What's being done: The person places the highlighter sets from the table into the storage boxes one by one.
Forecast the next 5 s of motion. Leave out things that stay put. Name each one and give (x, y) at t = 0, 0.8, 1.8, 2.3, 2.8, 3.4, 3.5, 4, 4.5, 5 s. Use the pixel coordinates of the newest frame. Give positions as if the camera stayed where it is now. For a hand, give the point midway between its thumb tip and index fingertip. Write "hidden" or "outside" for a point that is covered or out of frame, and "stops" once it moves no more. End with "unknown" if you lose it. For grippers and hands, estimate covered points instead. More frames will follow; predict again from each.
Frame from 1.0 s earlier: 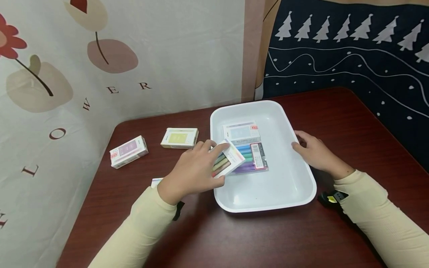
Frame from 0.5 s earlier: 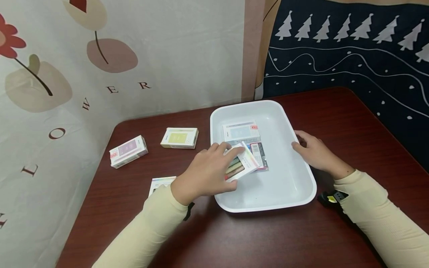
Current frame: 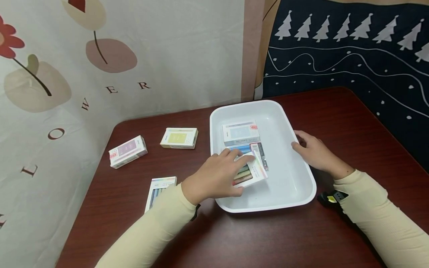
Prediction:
white highlighter box with rainbow window: (245, 172) (249, 183) stops
left hand: (242, 173) (247, 183) (249, 189) (249, 190) (250, 188) (249, 189) (248, 188) (243, 177) (223, 166) (197, 166)

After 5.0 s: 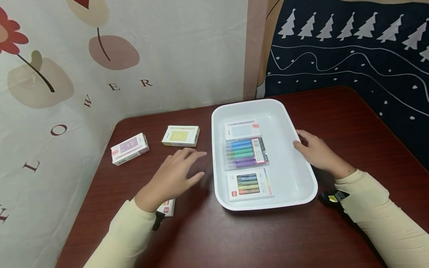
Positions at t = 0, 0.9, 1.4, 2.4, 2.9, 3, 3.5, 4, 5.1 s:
white highlighter box with rainbow window: (167, 206) (167, 206) (167, 206) (162, 196) (163, 196) (163, 196) (162, 196) (164, 193) (189, 182)
left hand: (198, 164) (169, 175) (162, 181) (166, 186) (166, 185) (165, 185) (164, 185) (168, 178) (193, 169)

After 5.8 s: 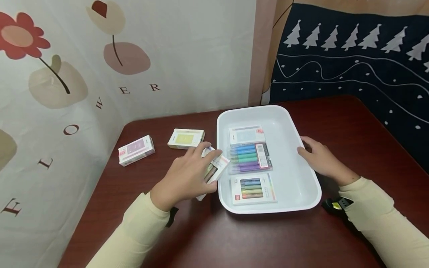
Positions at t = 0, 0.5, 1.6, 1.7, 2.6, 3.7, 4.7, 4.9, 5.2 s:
white highlighter box with rainbow window: (210, 172) (218, 171) (239, 173) (240, 174) (249, 180) (252, 185) stops
left hand: (212, 167) (220, 168) (242, 176) (243, 176) (253, 182) (255, 190) (255, 191) (255, 191) (255, 188)

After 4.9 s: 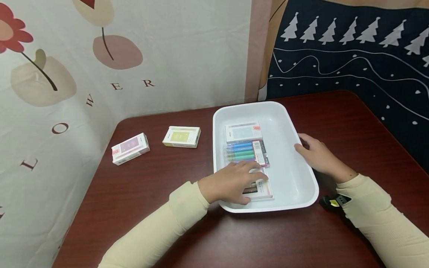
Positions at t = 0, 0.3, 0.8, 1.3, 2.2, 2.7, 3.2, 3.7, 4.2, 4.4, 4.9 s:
left hand: (252, 189) (252, 186) (247, 179) (231, 169) (201, 154) (191, 149) (172, 144) (149, 144) (135, 146) stops

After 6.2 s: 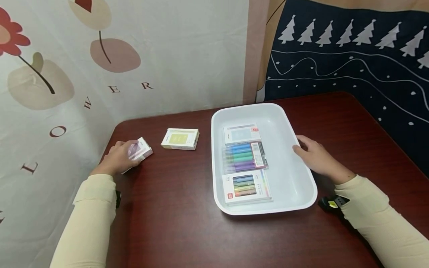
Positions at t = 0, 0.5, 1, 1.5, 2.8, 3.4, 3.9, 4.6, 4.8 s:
white box with purple panel: (135, 153) (137, 149) (142, 146) (148, 142) (174, 132) (189, 128) (204, 125) (216, 123) (219, 123)
left hand: (131, 151) (133, 148) (138, 145) (144, 143) (171, 133) (187, 130) (200, 127) (213, 126) (216, 126)

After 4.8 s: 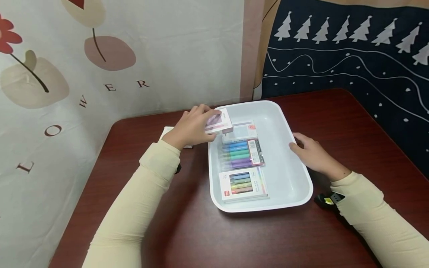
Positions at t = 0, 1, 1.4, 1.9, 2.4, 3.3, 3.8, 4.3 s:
white box with purple panel: (215, 121) (228, 121) (232, 122) (236, 124) stops
left hand: (212, 124) (226, 124) (231, 124) (234, 125) (236, 128) (236, 130) (231, 127) (223, 124)

